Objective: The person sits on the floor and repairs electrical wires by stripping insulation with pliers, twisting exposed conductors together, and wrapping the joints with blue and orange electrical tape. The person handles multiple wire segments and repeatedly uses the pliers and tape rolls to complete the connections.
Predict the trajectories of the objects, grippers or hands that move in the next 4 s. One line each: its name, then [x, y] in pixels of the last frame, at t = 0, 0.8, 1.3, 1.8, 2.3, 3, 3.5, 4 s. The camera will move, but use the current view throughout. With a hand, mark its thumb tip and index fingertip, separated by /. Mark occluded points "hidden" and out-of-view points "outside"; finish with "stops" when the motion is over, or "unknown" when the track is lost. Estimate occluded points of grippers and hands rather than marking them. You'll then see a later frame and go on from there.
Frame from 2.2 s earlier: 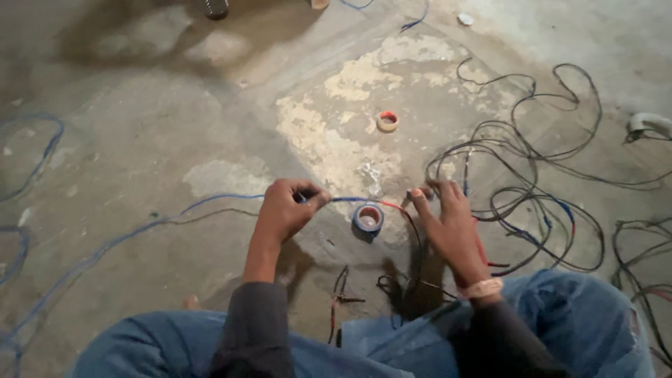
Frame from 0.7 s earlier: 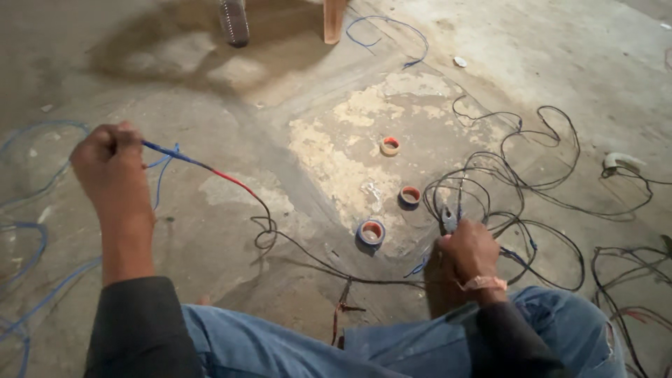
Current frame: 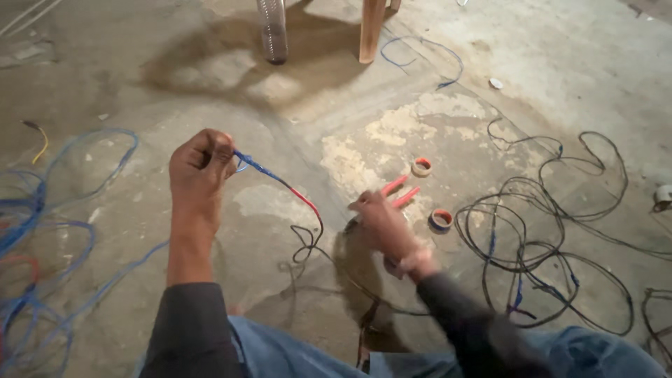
long spliced black and blue wire: [304, 200] [331, 200] [443, 238] [432, 243] [426, 203] [412, 233] [405, 198] [382, 215]
left hand: [228, 133]/[231, 150] [204, 162]/[193, 163] [445, 262]/[437, 249] [401, 232]/[415, 221] [314, 186]/[330, 172] [341, 187]/[351, 153] [337, 176]/[338, 173] [89, 163]/[68, 146]
right hand: [358, 223]/[347, 206] [484, 227]/[473, 235] [474, 230]/[462, 246] [464, 250]/[475, 272] [531, 226]/[549, 260] [447, 255]/[455, 254] [454, 247]/[460, 240] [500, 237]/[513, 239]

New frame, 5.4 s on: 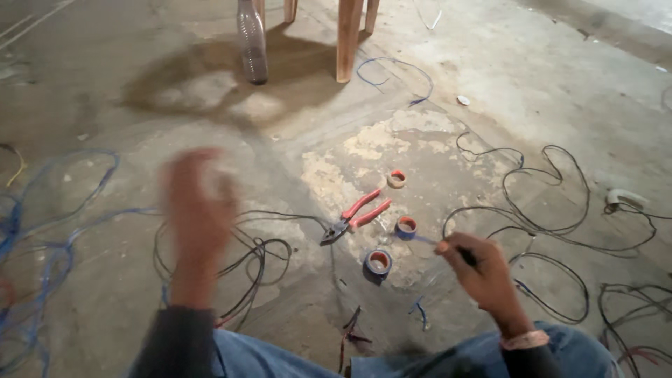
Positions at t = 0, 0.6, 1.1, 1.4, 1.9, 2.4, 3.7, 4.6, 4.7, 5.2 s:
long spliced black and blue wire: [404, 236] [348, 209] [313, 173] [335, 179] [340, 213] [300, 232] [403, 255] [414, 251] [413, 252] [421, 253]
left hand: [232, 183]/[221, 161] [207, 178]/[210, 176] [88, 208]/[98, 199] [269, 189]/[264, 169] [321, 207]/[325, 201] [92, 222]/[22, 227] [310, 233]/[313, 227] [392, 259]/[392, 257] [386, 259]/[387, 261] [396, 271]/[400, 269]
right hand: [441, 247]/[445, 251] [462, 247]/[472, 250] [466, 244]/[468, 251] [444, 252]/[446, 255] [428, 266]/[428, 263] [447, 245]/[457, 249] [419, 259]/[418, 251] [434, 254]/[442, 245] [434, 253]/[442, 246] [441, 251]/[445, 247]

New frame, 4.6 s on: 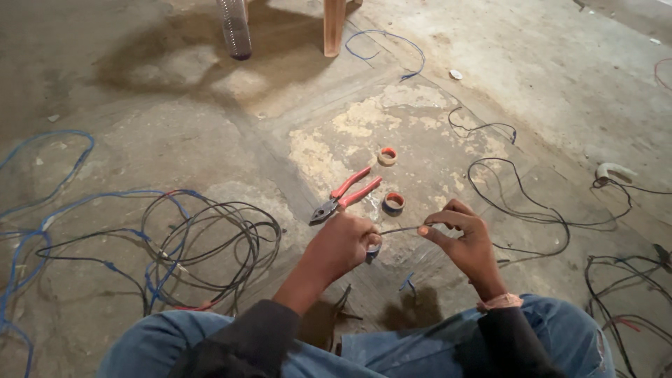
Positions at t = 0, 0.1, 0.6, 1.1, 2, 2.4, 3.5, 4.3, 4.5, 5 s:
long spliced black and blue wire: [399, 230] [398, 230] [405, 231] [393, 233] [388, 237] [373, 213] [381, 204] [379, 194] [392, 210] [393, 225]
small dark blue tape roll with orange core: [394, 203] [394, 203] [394, 203] [394, 203] [394, 203] [394, 203] [394, 203] [386, 227] [375, 228] [376, 233]
left hand: [377, 238]/[377, 237] [371, 238]/[373, 240] [381, 250]/[384, 248] [382, 236]/[385, 229] [363, 234]/[362, 231] [347, 215]/[339, 214] [354, 220]/[362, 218] [371, 224]/[371, 216] [374, 230]/[376, 223] [373, 233]/[370, 229]
right hand: [419, 232]/[427, 223] [419, 231]/[427, 224] [425, 228]/[430, 225] [398, 239]/[399, 230] [410, 224]/[405, 223] [403, 239]/[409, 245] [374, 263]/[375, 254] [396, 242]/[392, 240] [381, 248]/[379, 246] [379, 248]/[382, 245]

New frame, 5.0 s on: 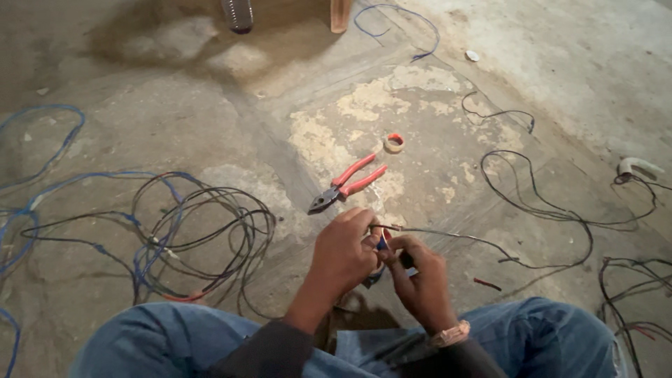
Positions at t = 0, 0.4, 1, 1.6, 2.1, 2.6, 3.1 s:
long spliced black and blue wire: [399, 228] [416, 236] [425, 249] [410, 225] [395, 222] [431, 254] [421, 248]
small dark blue tape roll with orange core: [382, 244] [394, 235] [406, 250] [388, 241] [391, 238] [414, 241] [408, 255]
left hand: [377, 236]/[373, 232] [387, 241]/[380, 234] [395, 242]/[394, 229] [375, 231]/[382, 225] [375, 222]/[370, 219] [401, 248]/[399, 240] [394, 235]/[391, 231]
right hand: [383, 252]/[386, 249] [390, 246]/[396, 233] [409, 248]/[402, 229] [407, 244]/[396, 231] [408, 244]/[395, 252] [408, 261]/[413, 244] [406, 261]/[420, 247]

